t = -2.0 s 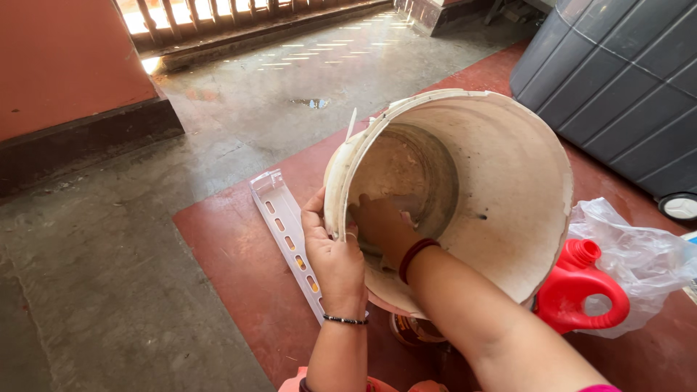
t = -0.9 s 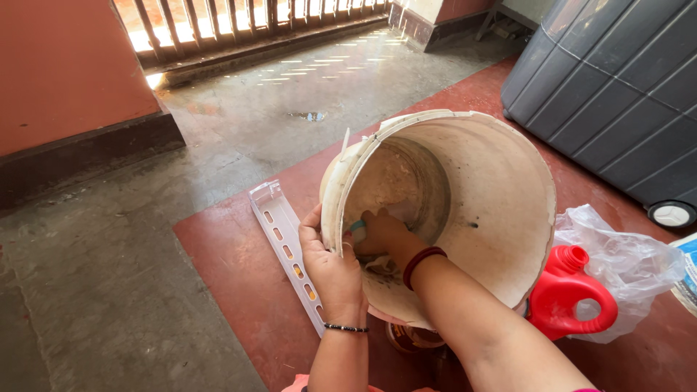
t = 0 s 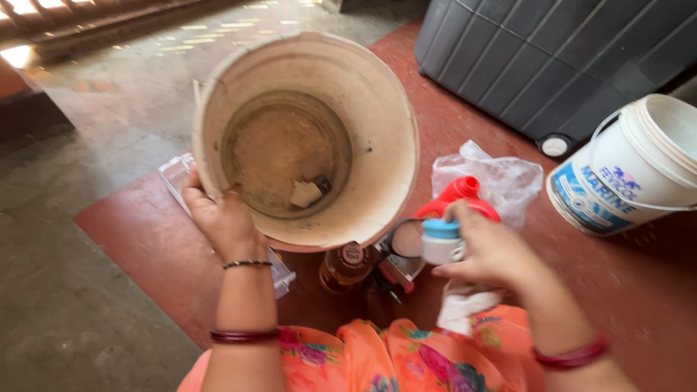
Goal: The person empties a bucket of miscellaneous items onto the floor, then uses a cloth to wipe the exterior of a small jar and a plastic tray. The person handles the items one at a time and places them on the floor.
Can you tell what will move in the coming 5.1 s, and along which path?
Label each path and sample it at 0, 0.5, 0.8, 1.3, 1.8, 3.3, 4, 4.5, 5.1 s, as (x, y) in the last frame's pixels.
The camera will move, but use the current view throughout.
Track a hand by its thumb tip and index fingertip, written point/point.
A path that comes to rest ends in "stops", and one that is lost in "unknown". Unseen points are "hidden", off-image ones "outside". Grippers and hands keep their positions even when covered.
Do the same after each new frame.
large dirty white bucket: (305, 142) (301, 143) (310, 137) (321, 149) (314, 144) (322, 161) (337, 159) (299, 147) (311, 142)
white cloth: (463, 307) (416, 317) (405, 303) hidden hidden (453, 329) (436, 311) (352, 178) (349, 236)
small white jar with blue lid: (441, 242) (390, 274) (384, 272) stops
small white bottle with dark end: (309, 192) (309, 192) (309, 192) (309, 192) hidden (426, 274) (408, 285) stops
left hand: (234, 177)/(205, 163) (232, 181)/(204, 169) (238, 181)/(208, 164) (243, 168)/(220, 153) (240, 163)/(219, 150) (247, 186)/(222, 169) (261, 170)/(237, 162) (345, 186)/(308, 171) (339, 191)/(329, 183)
right hand: (434, 274)/(445, 217) (400, 289)/(398, 252) (365, 231)/(363, 223) (297, 180)/(285, 160) (303, 191)/(288, 164) (435, 303)/(443, 264) (403, 269)/(408, 253) (309, 111)/(325, 89) (324, 197)/(325, 180)

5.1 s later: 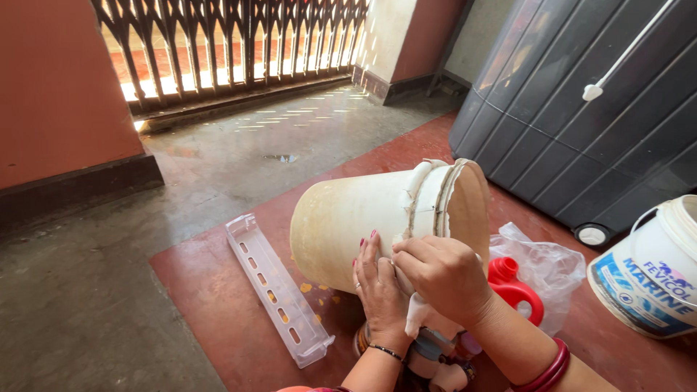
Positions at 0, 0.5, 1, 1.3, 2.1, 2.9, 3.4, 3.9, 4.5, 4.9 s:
large dirty white bucket: (387, 223) (419, 237) (419, 250) (419, 248) (339, 179) (374, 198) (376, 204) stops
white cloth: (419, 308) (508, 216) (491, 214) (477, 228) (459, 307) (408, 263) (409, 329) (451, 334) (488, 349) (486, 340)
small purple jar with orange label: (468, 344) (468, 344) (468, 344) (468, 344) (468, 344) (468, 344) (468, 344) (468, 344) (472, 346) (454, 329)
left hand: (402, 267)/(394, 259) (422, 281)/(396, 259) (361, 239)/(354, 226) (338, 231)/(337, 222) (332, 237)/(301, 229) (329, 229)/(326, 217) (340, 247)/(338, 242) (433, 333)/(436, 330) (408, 306)/(410, 303) (433, 334)/(431, 329)
right hand: (399, 270)/(402, 256) (492, 160)/(473, 147) (466, 189)/(448, 184) (452, 187)/(442, 179) (441, 225)/(434, 227) (425, 205)/(419, 218) (443, 315)/(431, 311) (455, 342)/(458, 318) (474, 360)/(494, 344) (477, 350)/(493, 339)

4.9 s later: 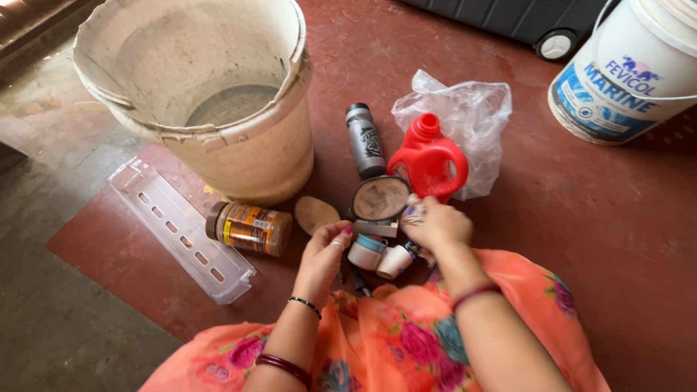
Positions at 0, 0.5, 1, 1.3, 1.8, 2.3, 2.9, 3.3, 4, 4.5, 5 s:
white cloth: (415, 213) (364, 212) (337, 211) (376, 209) (369, 222) (357, 191) (355, 191) (361, 213) (357, 201) (364, 189) (355, 201)
small purple jar with orange label: (380, 214) (331, 203) (328, 215) (345, 206) (334, 201) (353, 223) (344, 216) (331, 201) (331, 213) (327, 197) (308, 193)
left hand: (347, 232)/(350, 224) (318, 205)/(337, 199) (334, 219)/(335, 204) (350, 223)/(334, 197) (341, 216)/(320, 187) (340, 217)/(360, 221) (347, 222)/(348, 204) (331, 208)/(325, 193) (325, 206)/(332, 201) (342, 211)/(306, 191) (325, 204)/(282, 191)
right hand: (406, 228)/(424, 210) (353, 232)/(364, 187) (337, 234)/(341, 188) (374, 197)/(355, 197) (378, 199)/(363, 207) (365, 200)/(354, 187) (371, 196)/(349, 187) (362, 210)/(360, 204) (353, 219)/(354, 196) (358, 208)/(360, 185) (359, 219)/(354, 198)

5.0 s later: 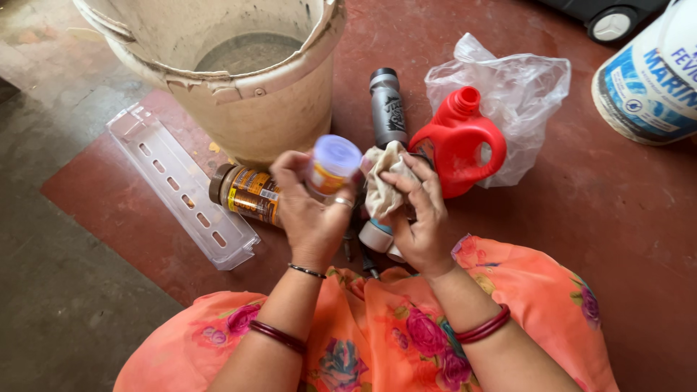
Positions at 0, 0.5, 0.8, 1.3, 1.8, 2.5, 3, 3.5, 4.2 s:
white cloth: (386, 180) (394, 174) (391, 177) (406, 181) (407, 186) (384, 173) (385, 171) (394, 198) (396, 183)
small purple jar with orange label: (333, 164) (357, 180) (358, 177) (367, 178) (371, 170) (362, 188) (367, 193) (376, 194) (367, 189)
left hand: (351, 180)/(304, 159) (373, 197)/(343, 162) (370, 197)/(344, 156) (369, 187)/(365, 156) (378, 191)/(356, 148) (379, 217)/(369, 172) (376, 211)/(366, 173) (384, 216)/(377, 174) (372, 197)/(362, 160)
right hand: (388, 201)/(386, 176) (394, 189)/(395, 158) (400, 200)/(397, 170) (405, 197)/(406, 162) (411, 187)/(395, 167) (390, 198)/(387, 165) (396, 184)/(392, 159) (410, 183)/(390, 169) (397, 191)/(388, 171)

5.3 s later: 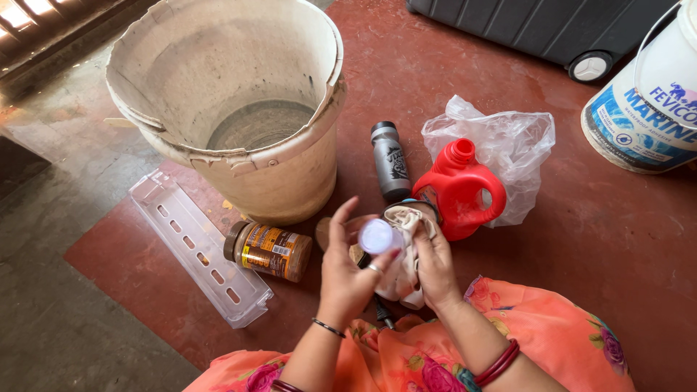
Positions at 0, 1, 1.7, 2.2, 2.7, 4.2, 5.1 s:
white cloth: (406, 250) (401, 235) (387, 230) (403, 248) (410, 270) (389, 284) (404, 279)
small purple jar with orange label: (379, 240) (367, 235) (368, 235) (381, 242) (390, 242) (326, 254) (365, 238)
small purple lid: hidden hidden hidden hidden hidden (376, 250) (404, 233)
left hand: (393, 252)/(357, 202) (347, 222)/(374, 229) (354, 226)/(380, 235) (392, 251)/(384, 229) (404, 258)/(385, 226) (310, 228)/(360, 212) (374, 256)/(362, 206)
right hand: (415, 221)/(395, 211) (402, 239)/(397, 210) (387, 248)/(388, 233) (402, 237)/(399, 214) (412, 242)/(401, 223) (358, 292)/(378, 270) (419, 225)/(406, 229)

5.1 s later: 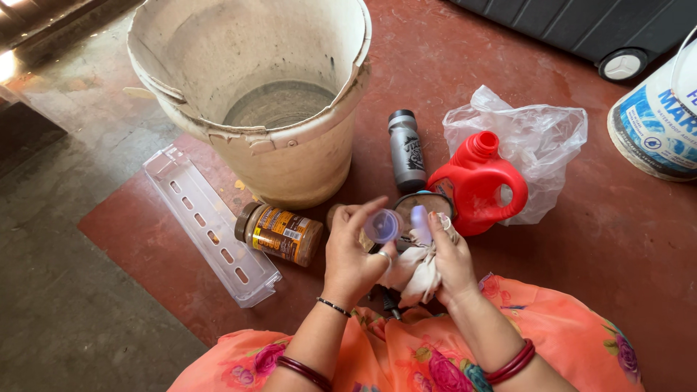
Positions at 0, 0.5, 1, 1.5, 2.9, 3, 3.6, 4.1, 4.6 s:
white cloth: (417, 270) (427, 262) (411, 245) (399, 272) (382, 222) (392, 213) (418, 256) (417, 256) (411, 262)
small purple jar with orange label: (382, 226) (397, 228) (380, 225) (373, 223) (388, 200) (376, 227) (406, 215) (409, 217) (389, 217)
left hand: (390, 245)/(381, 193) (399, 250)/(395, 199) (366, 213)/(377, 206) (360, 205)/(368, 205) (380, 222)/(391, 218) (386, 223)/(392, 219) (394, 224)/(399, 215) (384, 212)/(409, 222) (371, 208)/(388, 219)
right hand: (436, 217)/(422, 221) (432, 222)/(431, 217) (408, 241)/(415, 222) (405, 242)/(401, 231) (407, 243)/(410, 204) (413, 236)/(422, 197) (425, 229)/(410, 209) (404, 237)/(402, 219) (402, 237)/(399, 224)

